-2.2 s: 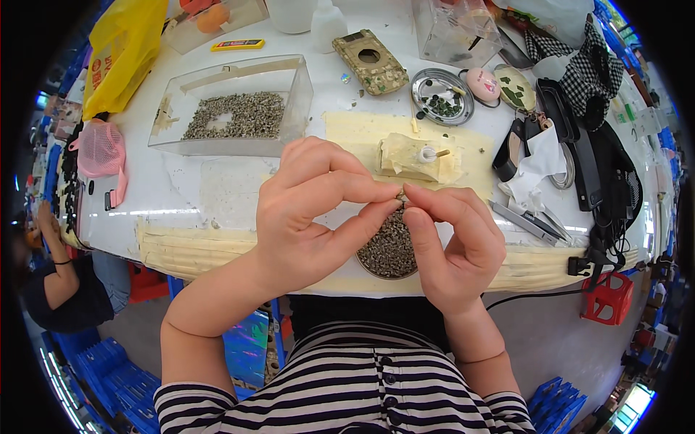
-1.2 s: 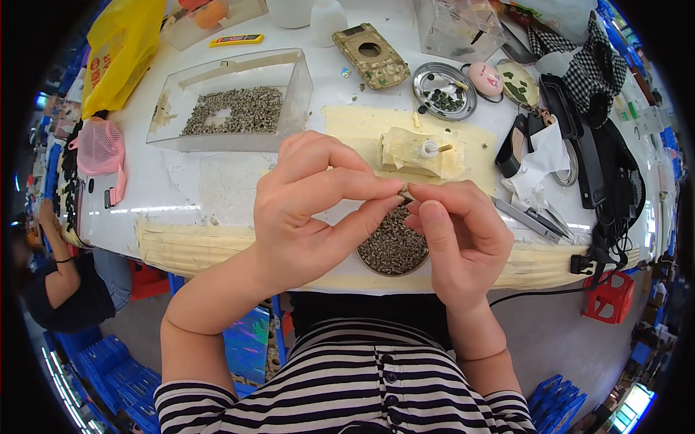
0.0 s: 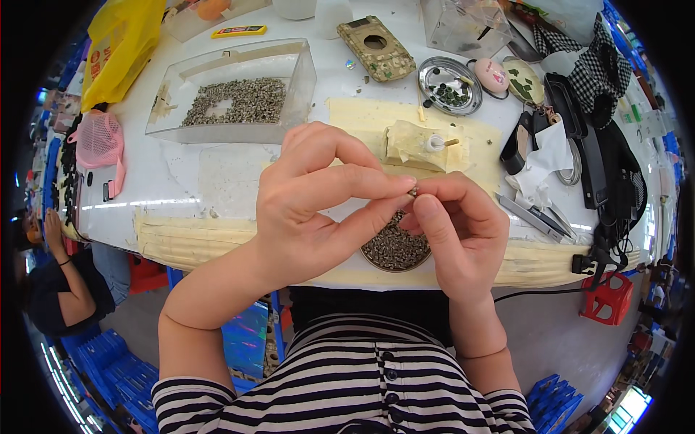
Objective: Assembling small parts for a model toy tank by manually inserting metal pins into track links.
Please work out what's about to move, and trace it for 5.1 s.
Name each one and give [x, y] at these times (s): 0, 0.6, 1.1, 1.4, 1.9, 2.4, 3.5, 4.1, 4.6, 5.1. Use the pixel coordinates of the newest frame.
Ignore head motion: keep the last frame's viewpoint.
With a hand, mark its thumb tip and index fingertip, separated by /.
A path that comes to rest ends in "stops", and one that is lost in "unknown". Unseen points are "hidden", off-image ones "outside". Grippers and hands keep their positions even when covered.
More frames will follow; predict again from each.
small olive track link: [414, 191] [413, 188] [397, 202] [393, 203] hidden hidden hidden hidden hidden hidden
small olive track link: hidden hidden hidden hidden hidden [301, 171] [390, 179] [390, 185] [392, 189] [377, 182]
right hand: [420, 200]/[410, 187] [419, 197]/[415, 183] [447, 197]/[443, 182] [450, 196]/[445, 182] [460, 203]/[449, 190] unknown

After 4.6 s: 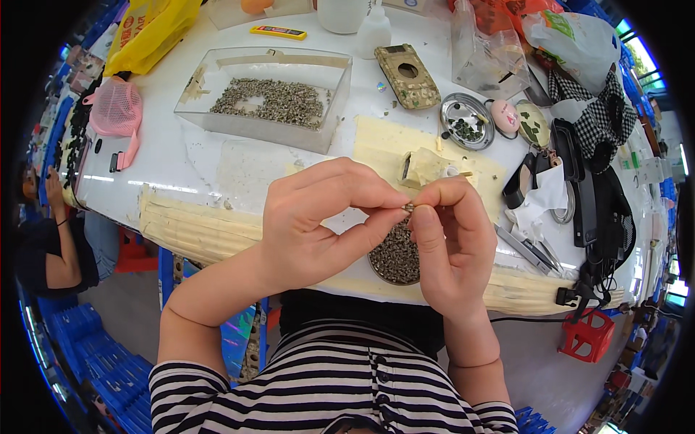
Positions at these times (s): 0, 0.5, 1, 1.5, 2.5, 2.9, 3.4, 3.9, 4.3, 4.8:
right hand: [410, 210]/[417, 204] [403, 223]/[405, 195] [406, 222]/[407, 209] [414, 209]/[421, 207] [408, 218]/[416, 215] [410, 219]/[416, 219] [407, 217]/[414, 214] [402, 216]/[413, 212] [406, 210]/[418, 209] [403, 217]/[415, 215]

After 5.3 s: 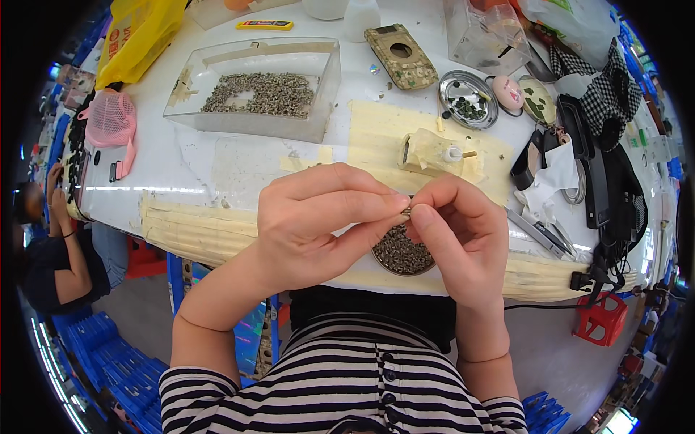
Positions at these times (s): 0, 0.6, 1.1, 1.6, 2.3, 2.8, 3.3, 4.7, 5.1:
small olive track link: hidden hidden hidden hidden [343, 189] [401, 201] [414, 202] stops
left hand: [385, 215]/[401, 200] [384, 213]/[393, 200] [387, 209]/[392, 199] [324, 193]/[325, 179] [331, 200]/[335, 192] [385, 208]/[400, 162] [398, 214]/[412, 177] [394, 214]/[401, 198] [392, 216]/[405, 199]
right hand: [409, 212]/[415, 212] [411, 212]/[404, 208] [419, 206]/[417, 199] [452, 202]/[448, 193] [425, 206]/[425, 200] [409, 209]/[413, 199] [415, 205]/[426, 198] [415, 203]/[427, 198] [411, 211]/[421, 203]

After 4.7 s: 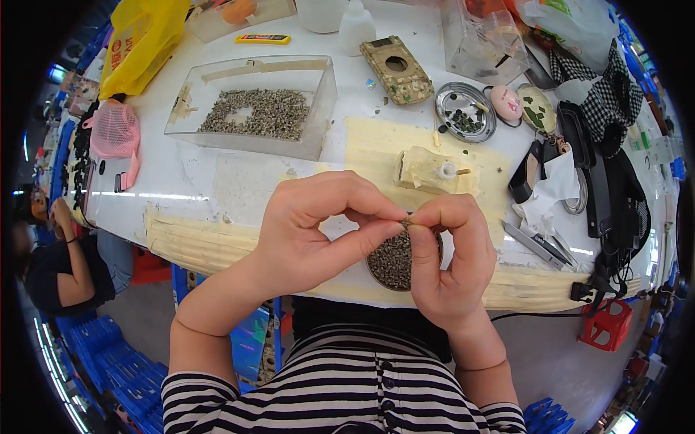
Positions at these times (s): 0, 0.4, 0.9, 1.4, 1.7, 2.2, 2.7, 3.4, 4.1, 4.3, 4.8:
left hand: [388, 232]/[394, 217] [385, 234]/[397, 218] [390, 219]/[395, 210] [381, 212]/[396, 194] [381, 214]/[401, 196] [386, 222]/[397, 200] [384, 225]/[397, 205] [385, 223]/[389, 207] [381, 222]/[386, 207] [385, 223]/[391, 207] [386, 219]/[395, 213]
right hand: [409, 221]/[420, 216] [406, 228]/[415, 221] [405, 218]/[417, 213] [403, 217]/[417, 208] [402, 218]/[413, 209] [404, 217]/[415, 211] [406, 218]/[416, 212] [407, 220]/[418, 217] [405, 227]/[411, 215] [404, 221]/[411, 206] [407, 218]/[410, 204]

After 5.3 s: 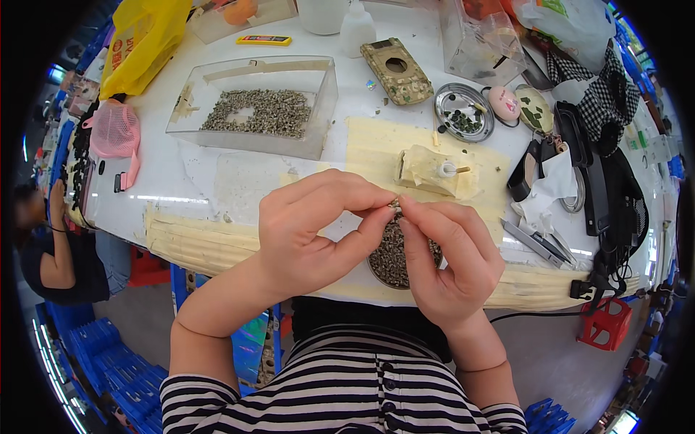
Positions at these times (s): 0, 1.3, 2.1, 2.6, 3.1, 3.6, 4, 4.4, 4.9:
small olive track link: [395, 203] [395, 201] [400, 210] [402, 212] [401, 210] [400, 208] [405, 226] [406, 229] [398, 212]
needle applicator with tan handle: [460, 170] [460, 170] [481, 202] [462, 201] [461, 199] [487, 170] [460, 162] stops
left hand: [381, 208]/[385, 195] [377, 211]/[391, 193] [378, 220]/[393, 202] [382, 222]/[396, 202] unknown
right hand: [406, 219]/[411, 195] [467, 198]/[477, 180] [476, 207]/[485, 196] [455, 205]/[462, 197] [457, 201]/[462, 195] [491, 173]/[501, 174] [418, 226]/[418, 211] [407, 231]/[406, 227] [408, 232]/[417, 209]

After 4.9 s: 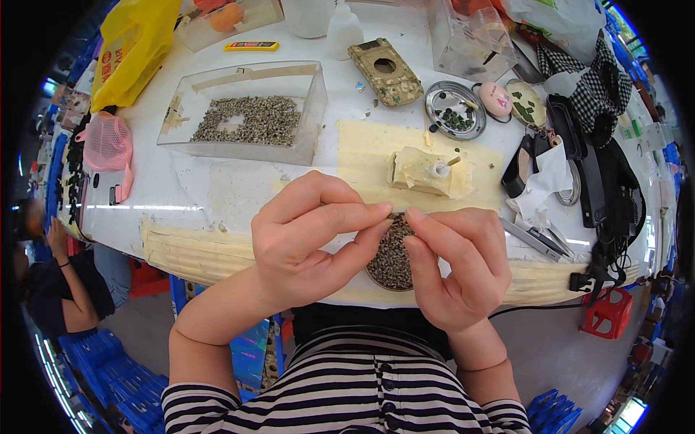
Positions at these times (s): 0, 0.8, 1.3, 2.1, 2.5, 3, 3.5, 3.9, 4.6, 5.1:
small olive track link: [391, 216] [401, 240] [399, 232] [401, 237] [403, 229] [402, 227] [391, 212] [402, 227] [390, 210] [401, 229]
left hand: [374, 223]/[389, 204] [377, 245]/[398, 231] [381, 237]/[395, 223] [386, 241]/[399, 230] [388, 240]/[398, 224] [386, 228]/[399, 216] [376, 219]/[388, 205] [383, 229]/[401, 217] [375, 214]/[381, 204] [382, 233]/[398, 220]
right hand: [402, 235]/[410, 212] [402, 244]/[400, 237] [405, 233]/[407, 231] [412, 231]/[399, 230] [417, 228]/[401, 223] [405, 240]/[411, 226] [396, 233]/[400, 207] [400, 240]/[396, 220] [395, 230]/[403, 209] [401, 241]/[400, 226]

